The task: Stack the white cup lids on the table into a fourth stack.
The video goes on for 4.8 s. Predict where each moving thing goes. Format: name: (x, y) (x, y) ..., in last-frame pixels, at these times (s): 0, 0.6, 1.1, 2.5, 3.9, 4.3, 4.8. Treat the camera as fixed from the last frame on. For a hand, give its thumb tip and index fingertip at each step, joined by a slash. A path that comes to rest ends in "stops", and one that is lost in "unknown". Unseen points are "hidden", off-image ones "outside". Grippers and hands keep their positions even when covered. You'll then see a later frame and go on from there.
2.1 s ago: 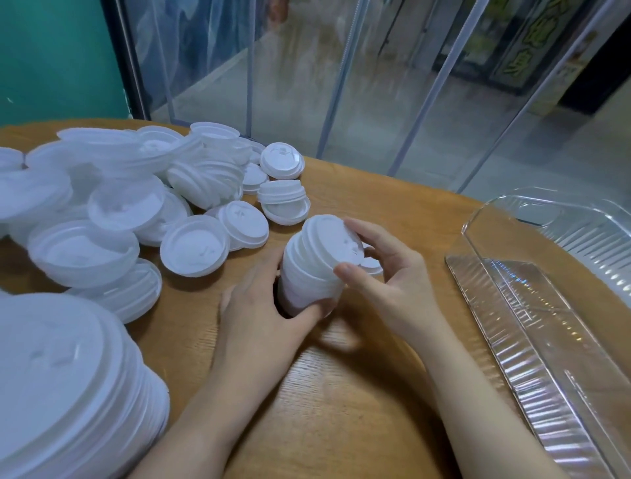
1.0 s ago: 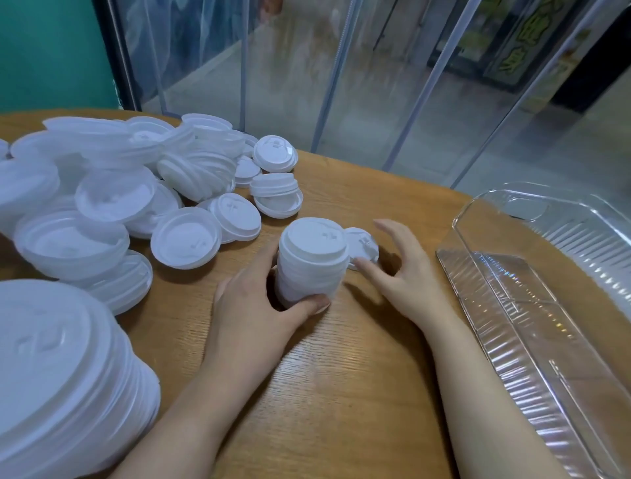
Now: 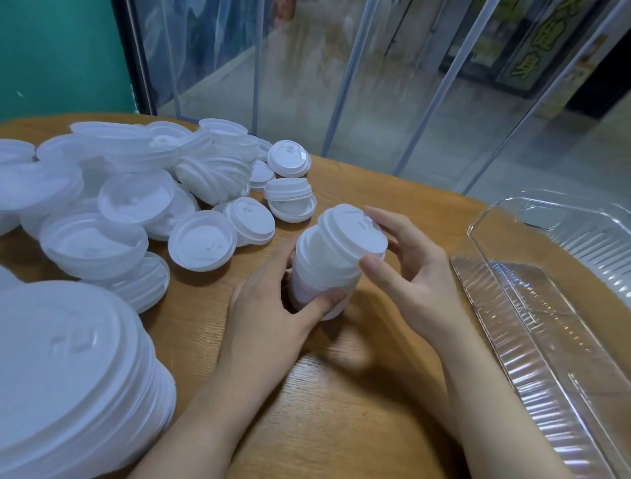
stack of white cup lids: (323, 275) (322, 274) (325, 271) (325, 261) (326, 267) stops
white cup lid: (353, 232) (333, 247) (333, 249) hidden hidden hidden hidden
nested white cup lids: (288, 189) (288, 189) (288, 189) (343, 228) (341, 246) stops
white cup lid: (293, 208) (293, 208) (293, 208) (293, 208) (289, 201) (294, 193) (352, 212)
right hand: (361, 253)/(364, 210) (339, 267)/(337, 227) (362, 212)/(355, 199) (337, 255)/(348, 206) (296, 213)/(289, 202) (307, 201)/(305, 204) (372, 218)/(374, 208)

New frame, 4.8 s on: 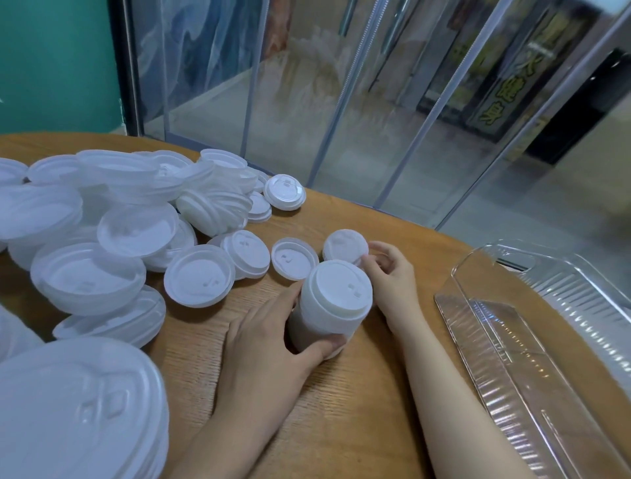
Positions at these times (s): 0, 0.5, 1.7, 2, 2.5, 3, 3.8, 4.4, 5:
white cup lid: (345, 248) (348, 250) (346, 291) (346, 292) (346, 292) (346, 292) (346, 292) hidden hidden
white cup lid: (294, 259) (294, 259) (294, 259) (294, 259) (301, 254) (347, 256) (389, 222) (349, 289) (342, 288)
left hand: (347, 337)/(316, 279) (345, 338)/(317, 278) (345, 341)/(320, 284) (348, 346)/(320, 289) (348, 346)/(319, 285) (351, 346)/(318, 281) (350, 345)/(319, 283) (352, 342)/(319, 286) (336, 343)/(317, 296)
right hand: (364, 256)/(366, 246) (338, 261)/(358, 241) (344, 331)/(347, 267) (337, 230)/(336, 221) (300, 258)/(317, 254) (345, 280)/(346, 248) (383, 234)/(393, 210) (344, 321)/(345, 268) (333, 313)/(343, 262)

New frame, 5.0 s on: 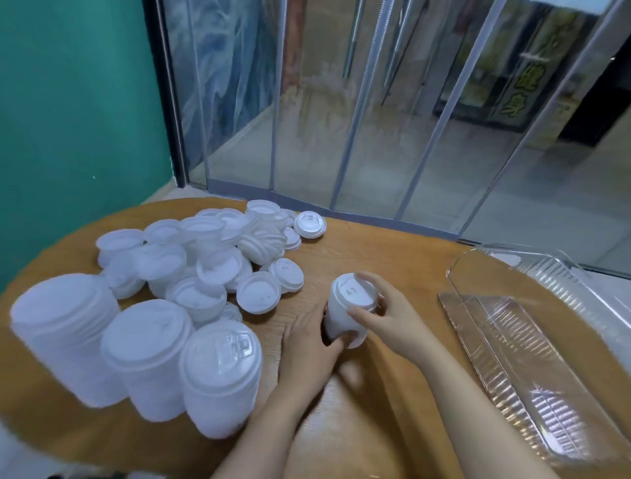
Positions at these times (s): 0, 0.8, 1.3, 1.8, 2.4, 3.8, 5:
stack of white cup lids: (349, 310) (330, 300) (318, 280) (314, 276) (315, 281) (313, 276) (310, 275)
white cup lid: (355, 292) (325, 269) (325, 269) (325, 269) hidden hidden hidden
white cup lid: hidden hidden hidden hidden (310, 246) (313, 259) (313, 259)
left hand: (354, 331)/(338, 300) (274, 242)/(279, 221) (276, 232)/(278, 224) (284, 230)/(279, 230) (305, 227)/(304, 239) (256, 209)/(257, 205) (270, 203)/(254, 207)
right hand: (349, 309)/(353, 274) (312, 305)/(349, 265) (302, 289)/(332, 252) (299, 286)/(327, 248) stops

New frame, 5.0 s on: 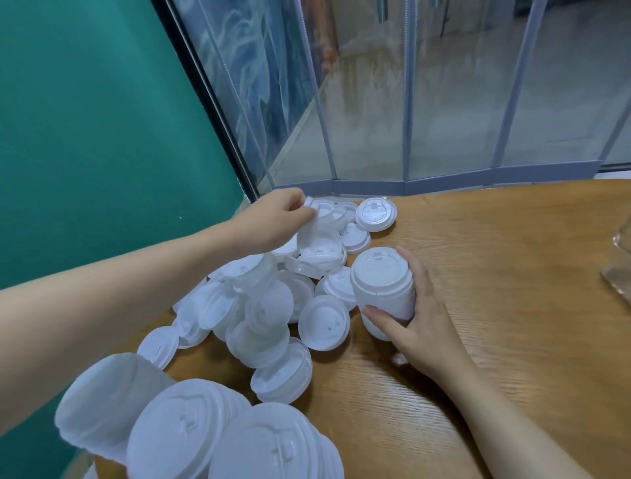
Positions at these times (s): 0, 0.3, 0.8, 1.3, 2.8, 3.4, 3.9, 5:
stack of white cup lids: (383, 292) (383, 293) (384, 294) (385, 294) (390, 299) (400, 294) stops
white cup lid: (318, 233) (340, 221) (377, 252) (377, 265) (396, 270) (396, 270) (396, 270) hidden
white cup lid: (341, 285) (341, 285) (341, 285) (341, 285) (341, 285) (351, 278) (351, 235) (396, 267)
left hand: (310, 210)/(293, 221) (332, 206)/(329, 214) (375, 236)/(362, 250) (373, 249)/(355, 269) (340, 272)/(347, 254) (362, 294)/(353, 260) (371, 249)/(350, 217) (353, 258)/(370, 234)
right hand: (366, 313)/(393, 249) (361, 312)/(392, 250) (364, 312)/(392, 250) (366, 313)/(410, 239) (368, 311)/(396, 258) (380, 305)/(404, 251) (379, 306)/(405, 248) (378, 306)/(402, 253)

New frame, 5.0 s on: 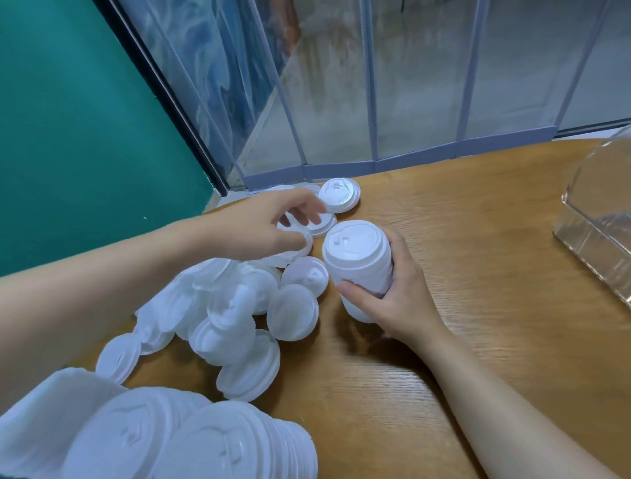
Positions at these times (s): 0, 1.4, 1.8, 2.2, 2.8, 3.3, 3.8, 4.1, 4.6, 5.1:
white cup lid: hidden (336, 210) (354, 240) (350, 241) (353, 243) (353, 243) (353, 243) (353, 243) (353, 243) hidden
nested white cup lids: hidden hidden hidden hidden (287, 237) (290, 236) (304, 211) (318, 211) (338, 227) (337, 226)
left hand: (309, 240)/(327, 214) (328, 199)/(318, 190) (347, 222)/(334, 230) (342, 228)/(333, 234) (278, 234)/(275, 209) (276, 236)/(285, 209) (290, 206)/(280, 202) (307, 217)/(301, 202) (332, 228)/(333, 218) (347, 242)/(340, 196)

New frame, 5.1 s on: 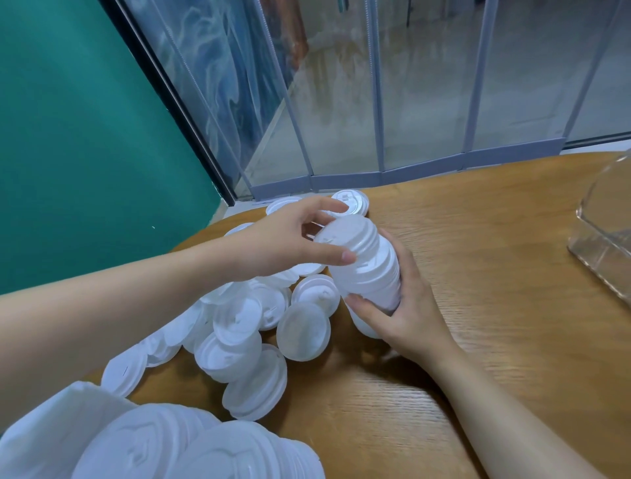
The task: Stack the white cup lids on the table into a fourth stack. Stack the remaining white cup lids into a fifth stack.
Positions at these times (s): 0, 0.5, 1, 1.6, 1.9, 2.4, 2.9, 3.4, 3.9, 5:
stack of white cup lids: (369, 284) (370, 282) (370, 282) (368, 279) (370, 278) (393, 321) (478, 405) (493, 445) (491, 422) outside
stack of white cup lids: (246, 455) (246, 455) (246, 455) (246, 455) (246, 455) (246, 455) (246, 455) (280, 449) (346, 412) (586, 343)
nested white cup lids: (347, 240) (360, 248) (362, 250) (362, 247) (362, 243) (386, 277) (477, 346) (491, 382) (484, 361) outside
left hand: (357, 257)/(350, 210) (368, 276)/(365, 222) (373, 276)/(368, 223) (354, 252)/(341, 206) (257, 277)/(260, 238) (153, 352)/(170, 327) outside outside outside/(335, 465) outside/(583, 393)
right hand: (347, 299)/(374, 232) (347, 298)/(373, 234) (348, 298)/(376, 235) (341, 314)/(374, 238) (346, 328)/(383, 251) (373, 378)/(407, 316) (444, 478)/(500, 388) outside/(513, 434) outside/(521, 409) outside

